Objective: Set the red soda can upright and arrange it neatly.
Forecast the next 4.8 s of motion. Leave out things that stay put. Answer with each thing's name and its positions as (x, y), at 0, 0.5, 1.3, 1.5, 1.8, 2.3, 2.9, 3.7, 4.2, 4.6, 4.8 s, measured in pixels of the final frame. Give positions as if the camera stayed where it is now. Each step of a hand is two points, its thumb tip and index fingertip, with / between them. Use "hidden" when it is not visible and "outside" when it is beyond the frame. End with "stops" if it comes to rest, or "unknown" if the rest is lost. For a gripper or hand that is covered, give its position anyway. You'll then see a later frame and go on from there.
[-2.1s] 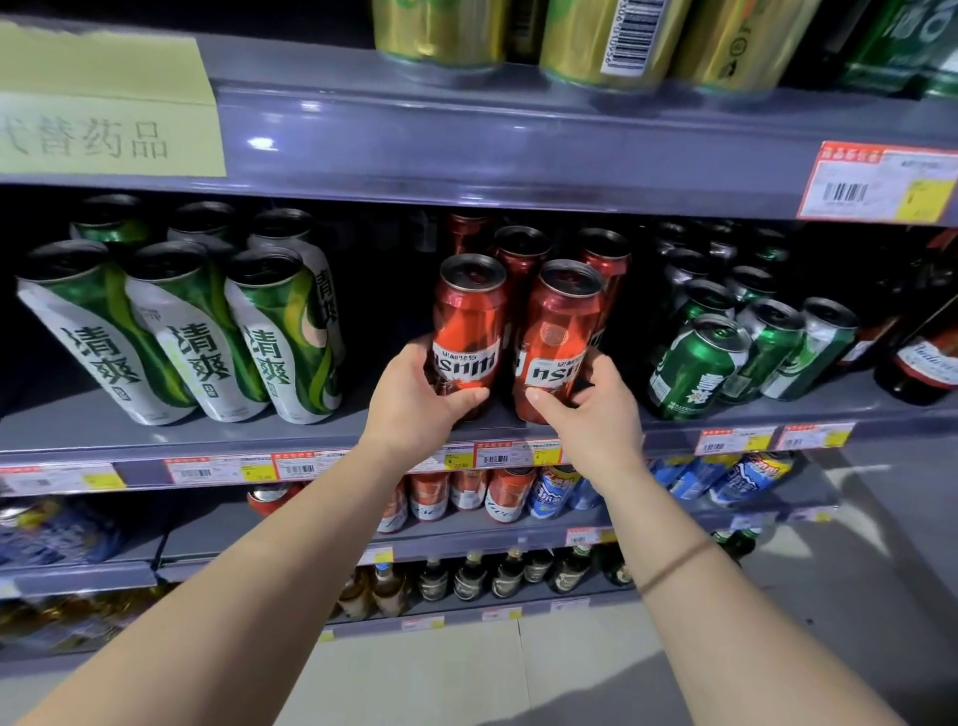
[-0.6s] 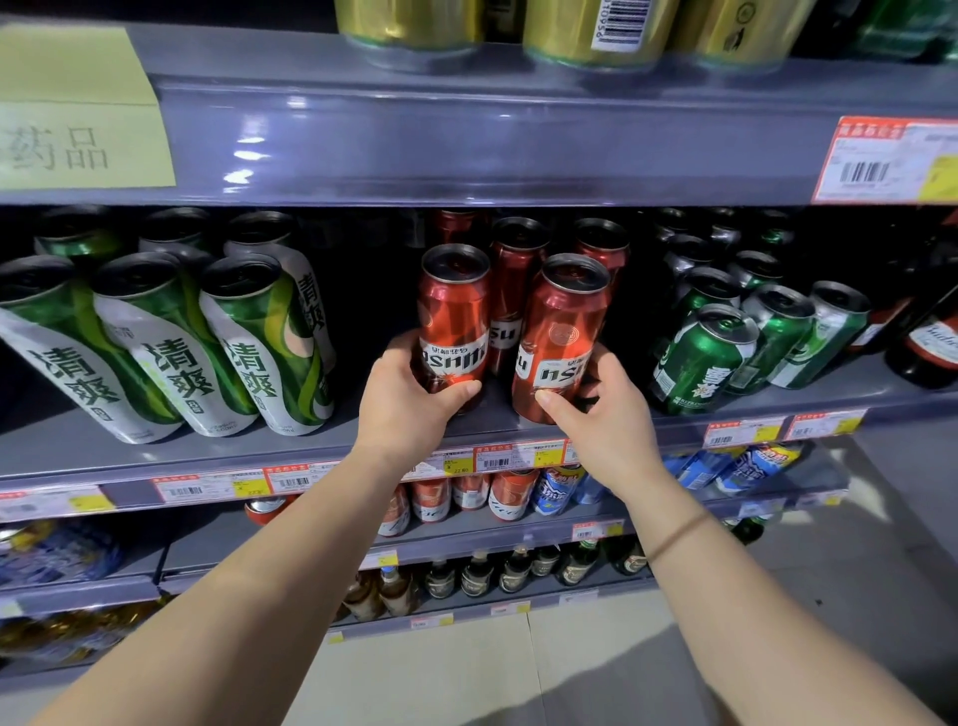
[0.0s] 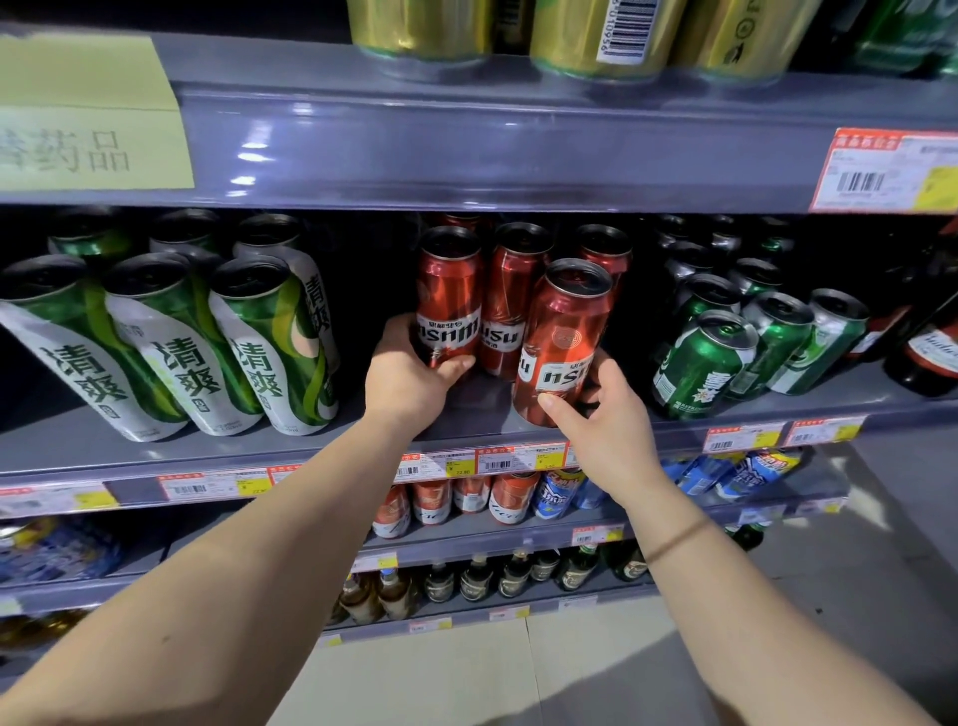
tall red Wusu can: (449, 296) (449, 296) (450, 299) (450, 300) (479, 334) (483, 340) (485, 343) (485, 343) (483, 343) (483, 337) (483, 334)
tall red Wusu can: (561, 341) (594, 342) (594, 342) (591, 341) (585, 340) (558, 341) stops
tall red Wusu can: (460, 222) (460, 222) (460, 222) (460, 222) (460, 222) (460, 222) (447, 256) (426, 295) (432, 293) (439, 287) (438, 286)
left hand: (470, 353)/(425, 319) (464, 358)/(422, 326) (461, 366)/(424, 331) (462, 366)/(424, 330) (481, 405)/(450, 362) (448, 404)/(452, 363) (476, 322)/(448, 289) (442, 374)/(418, 327) (472, 416)/(423, 346) (498, 416)/(445, 365) (494, 411)/(450, 367)
right hand: (541, 396)/(565, 363) (567, 390)/(598, 355) (569, 393)/(598, 357) (570, 394)/(594, 357) (567, 394)/(585, 359) (545, 396)/(564, 352) (535, 410)/(553, 380) (531, 408)/(554, 379) (522, 411)/(561, 363) (526, 406)/(560, 355) (527, 400)/(557, 357)

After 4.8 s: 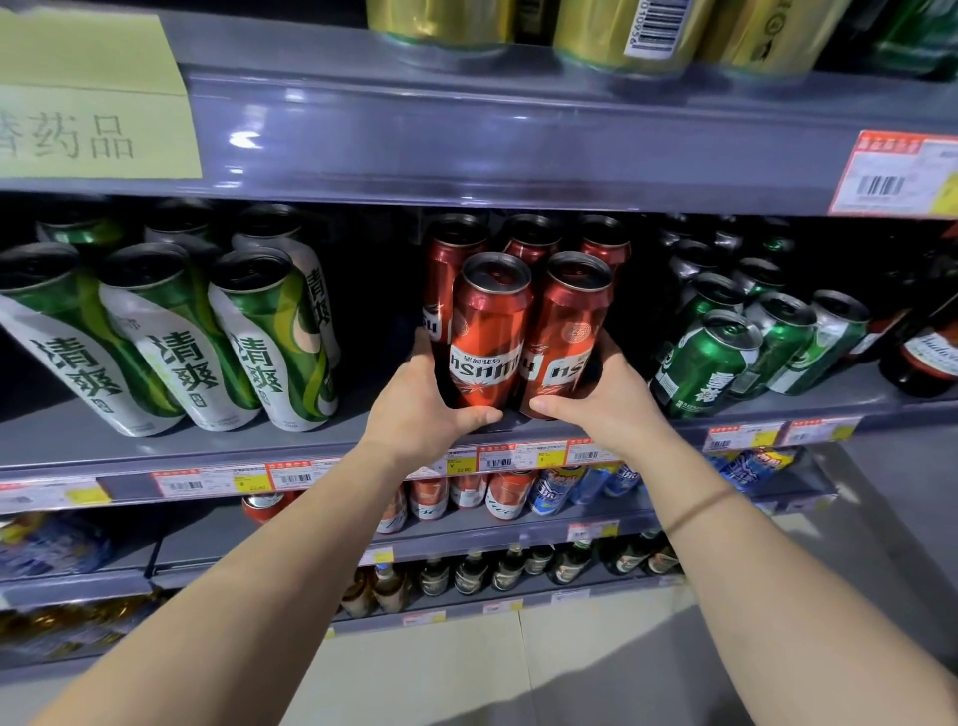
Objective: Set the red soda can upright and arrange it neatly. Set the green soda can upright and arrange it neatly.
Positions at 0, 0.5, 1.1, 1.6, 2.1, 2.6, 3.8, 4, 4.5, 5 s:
tall red Wusu can: (445, 281) (449, 278) (452, 251) stops
short green Snow can: (771, 341) (771, 341) (771, 341) (771, 341) (771, 341) (771, 341) (746, 339) (748, 335) (757, 324) (813, 339)
short green Snow can: (820, 340) (820, 340) (820, 340) (820, 340) (820, 340) (820, 340) (800, 302) (799, 295) (796, 283) (793, 266)
left hand: (497, 409)/(452, 364) (504, 395)/(445, 363) (490, 396)/(464, 379) (492, 398)/(459, 371) (489, 396)/(455, 371) (503, 391)/(437, 369) (714, 404)/(670, 358) (715, 403)/(673, 359) (718, 406)/(669, 347) (737, 407)/(682, 358)
right hand: (531, 398)/(562, 355) (538, 392)/(576, 352) (548, 396)/(564, 359) (544, 396)/(573, 375) (541, 395)/(575, 376) (568, 396)/(587, 363) (754, 382)/(797, 329) (745, 368)/(777, 330) (741, 354)/(766, 321) (785, 362)/(821, 352)

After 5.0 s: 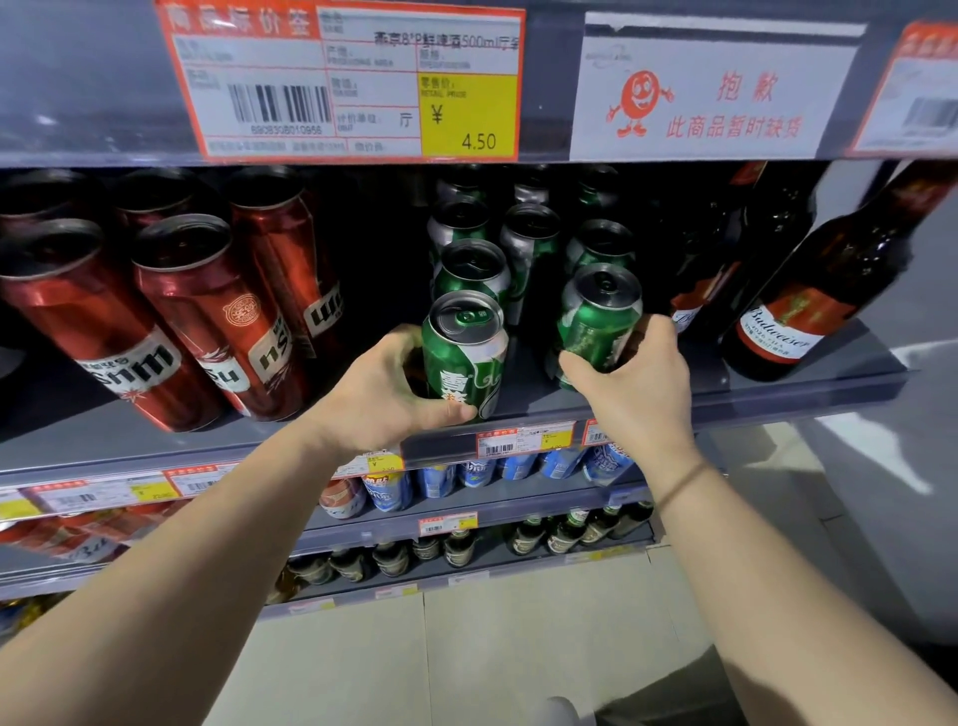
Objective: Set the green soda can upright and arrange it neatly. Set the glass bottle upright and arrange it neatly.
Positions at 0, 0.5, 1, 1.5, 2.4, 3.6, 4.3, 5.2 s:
short green Snow can: (464, 352) (479, 353) (529, 333) (539, 309) (531, 295) stops
short green Snow can: (596, 322) (583, 289) (589, 280) (608, 292) (602, 294) stops
short green Snow can: (470, 271) (470, 271) (470, 271) (461, 307) (454, 300) (462, 302) stops
brown Budweiser glass bottle: (811, 296) (811, 296) (811, 296) (811, 296) (811, 296) (811, 296) (835, 258) (824, 243)
left hand: (478, 414)/(453, 348) (480, 411)/(446, 349) (504, 389)/(465, 357) (485, 364)/(442, 319) (480, 354)/(422, 317) (706, 380)/(642, 306) (694, 313)/(638, 303) (719, 327)/(668, 289)
right hand: (567, 351)/(617, 337) (578, 331)/(617, 315) (509, 368)/(555, 325) (532, 337)/(606, 311) (552, 344)/(632, 307) (775, 338)/(864, 328) (781, 308)/(829, 292) (774, 292)/(818, 255)

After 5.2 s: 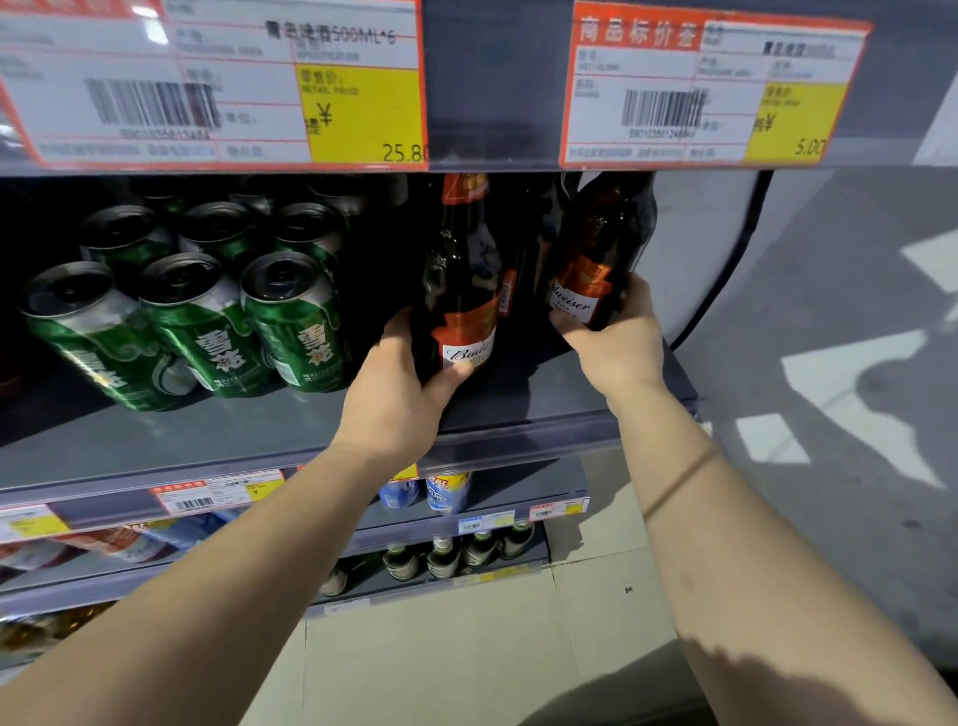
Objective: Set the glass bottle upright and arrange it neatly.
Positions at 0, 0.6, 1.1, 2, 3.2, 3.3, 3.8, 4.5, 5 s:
brown Budweiser glass bottle: (461, 289) (503, 270) (520, 277) (517, 280) (508, 275) (510, 272) (489, 271) (485, 274) (454, 311)
brown Budweiser glass bottle: (599, 257) (609, 273) (602, 267) (596, 267) (588, 265) (591, 262) (586, 265) (573, 266) (529, 293)
left hand: (463, 356)/(419, 311) (499, 322)/(461, 276) (499, 342)/(481, 297) (475, 355)/(461, 263) (523, 356)/(477, 269) (517, 354)/(471, 270) (492, 346)/(461, 294) (498, 350)/(460, 292) (443, 395)/(395, 326)
right hand: (549, 312)/(605, 269) (562, 333)/(608, 292) (555, 345)/(585, 296) (561, 342)/(591, 293) (548, 351)/(559, 277) (548, 351)/(557, 282) (545, 351)/(573, 287) (533, 352)/(546, 291) (450, 370)/(528, 306)

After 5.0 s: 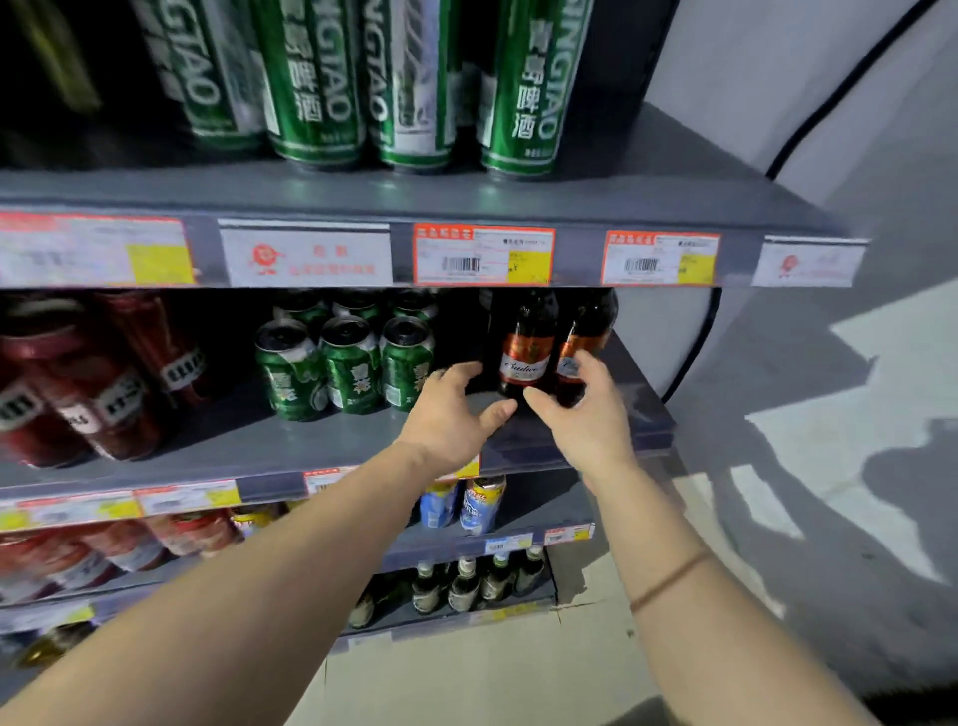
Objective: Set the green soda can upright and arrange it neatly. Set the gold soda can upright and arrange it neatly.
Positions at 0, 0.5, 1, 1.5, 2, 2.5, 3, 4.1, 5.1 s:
tall green Tsingtao can: (412, 75) (412, 75) (412, 75) (412, 75) (421, 44) (415, 27) (404, 14) stops
left hand: (517, 402)/(477, 363) (341, 216)/(340, 190) (335, 144)/(306, 103) (308, 117)/(282, 77) (323, 145)/(304, 113) (323, 147)/(300, 100) (254, 108)/(163, 68) outside outside
right hand: (521, 387)/(563, 352) (426, 174)/(440, 153) (493, 131)/(561, 99) (513, 62)/(597, 28) outside outside outside outside outside

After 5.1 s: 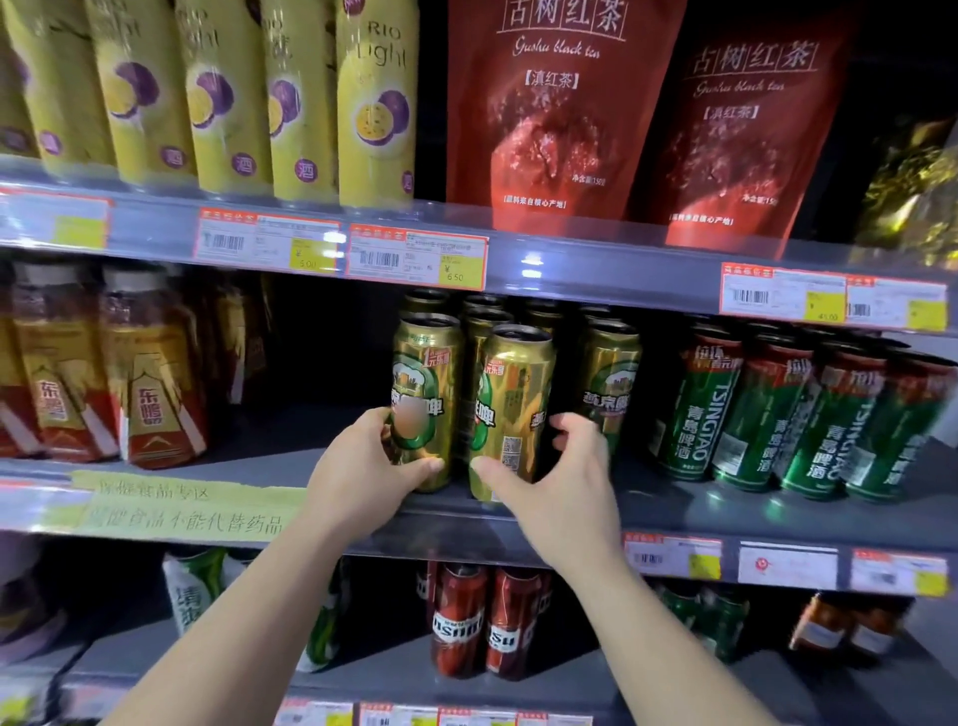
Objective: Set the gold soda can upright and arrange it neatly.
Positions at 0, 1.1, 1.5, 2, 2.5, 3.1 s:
tall gold Yanjing can: (424, 401) (418, 376) stops
tall gold Yanjing can: (510, 412) (530, 400) (522, 392) (471, 405) stops
tall gold Yanjing can: (481, 347) (481, 347) (481, 347) (472, 386) (484, 389) (491, 387)
left hand: (443, 456)/(405, 414) (438, 430)/(381, 397) (431, 439)/(390, 398) stops
right hand: (478, 458)/(550, 417) (519, 444)/(573, 424) (537, 441)/(565, 435) (473, 370)/(496, 323) (459, 356)/(496, 302) (565, 422)/(662, 395)

